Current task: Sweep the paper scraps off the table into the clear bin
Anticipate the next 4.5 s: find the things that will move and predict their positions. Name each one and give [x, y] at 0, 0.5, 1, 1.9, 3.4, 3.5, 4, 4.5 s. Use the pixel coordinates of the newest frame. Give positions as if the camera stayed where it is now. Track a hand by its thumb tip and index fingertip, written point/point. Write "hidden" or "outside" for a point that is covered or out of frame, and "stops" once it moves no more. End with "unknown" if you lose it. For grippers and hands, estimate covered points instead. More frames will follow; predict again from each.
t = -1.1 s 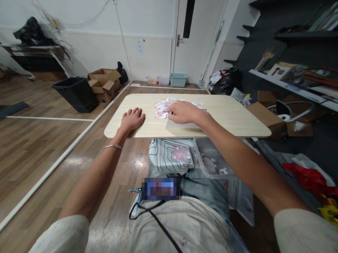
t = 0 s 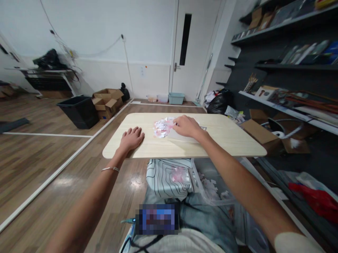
translucent triangular ruler: [184, 135] [181, 132] [184, 148] [187, 151] [186, 148] stops
right hand: [175, 125]/[175, 128] [171, 127]/[170, 129] [175, 138]/[173, 141] [177, 142]/[176, 147] [177, 140]/[176, 142] [176, 140]/[176, 142] [175, 138]/[173, 139] [175, 138]/[174, 139]

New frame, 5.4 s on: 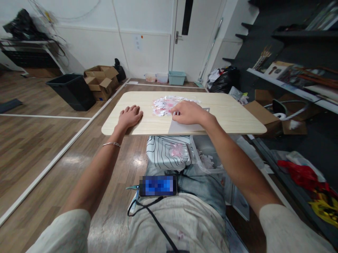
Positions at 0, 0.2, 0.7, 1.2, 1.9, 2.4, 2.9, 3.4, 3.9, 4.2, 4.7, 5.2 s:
translucent triangular ruler: [186, 126] [187, 125] [187, 113] [188, 113] [188, 114] [189, 116] [183, 119] [182, 122] [182, 124] [182, 123] [182, 124] [184, 119]
right hand: [176, 117]/[173, 119] [177, 113]/[174, 116] [179, 100]/[178, 104] [180, 103]/[179, 107] [180, 105]/[179, 110] [182, 106]/[180, 110] [172, 108]/[168, 110] [171, 111]/[168, 114] [173, 113]/[171, 115] [174, 114]/[172, 114] [171, 111]/[170, 113] [174, 104]/[172, 106]

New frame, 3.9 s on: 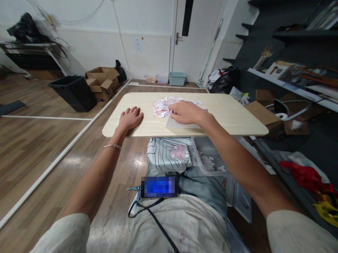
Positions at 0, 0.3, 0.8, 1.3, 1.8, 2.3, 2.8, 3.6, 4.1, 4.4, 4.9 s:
translucent triangular ruler: [183, 124] [183, 124] [183, 125] [185, 120] [184, 112] [184, 118] [193, 115] [196, 116] [195, 115] [194, 115] [207, 118]
right hand: [173, 113]/[171, 116] [174, 114]/[172, 115] [172, 111]/[171, 113] [175, 105]/[172, 106] [172, 100]/[171, 100] [177, 110]/[175, 113] [188, 107]/[184, 110] [191, 109]/[188, 111] [189, 107]/[186, 110] [187, 109]/[185, 112] [199, 109]/[198, 112]

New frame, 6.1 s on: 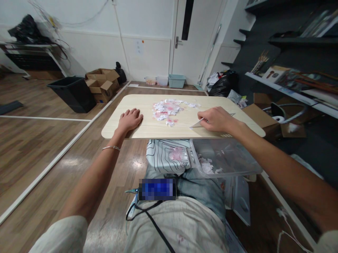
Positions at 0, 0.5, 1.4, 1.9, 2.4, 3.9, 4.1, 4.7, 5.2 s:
translucent triangular ruler: [209, 123] [226, 130] [212, 125] [226, 124] [235, 122] [218, 122] [218, 124] [225, 132] [216, 121]
right hand: [202, 120]/[200, 122] [219, 129]/[217, 132] [205, 124]/[204, 127] [222, 118]/[220, 120] [231, 117]/[229, 119] [211, 115]/[210, 117] [211, 117]/[210, 118] [217, 130]/[217, 134] [211, 118]/[209, 118]

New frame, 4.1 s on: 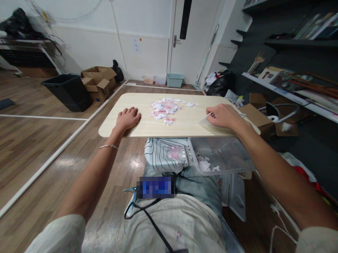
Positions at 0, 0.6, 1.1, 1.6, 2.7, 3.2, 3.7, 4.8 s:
translucent triangular ruler: [215, 122] [222, 131] [213, 119] [209, 121] [210, 121] [210, 122] [210, 122] [188, 120]
right hand: [209, 116]/[207, 117] [214, 129]/[214, 132] [208, 117]/[206, 117] [203, 114]/[201, 114] [204, 115]/[204, 115] [204, 114]/[203, 115] [204, 116]/[203, 115] [184, 118]/[181, 120]

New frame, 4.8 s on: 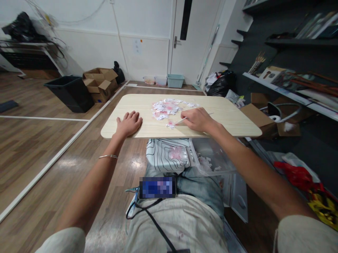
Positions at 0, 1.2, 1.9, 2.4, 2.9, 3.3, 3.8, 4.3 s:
translucent triangular ruler: [189, 121] [202, 126] [207, 128] [201, 128] [201, 131] [203, 127] [210, 122] [207, 119]
right hand: [185, 119]/[182, 121] [199, 123]/[197, 127] [204, 126]/[202, 130] [196, 127]/[194, 130] [194, 129]/[192, 133] [197, 126]/[196, 130] [205, 121]/[203, 123] [205, 119]/[201, 120]

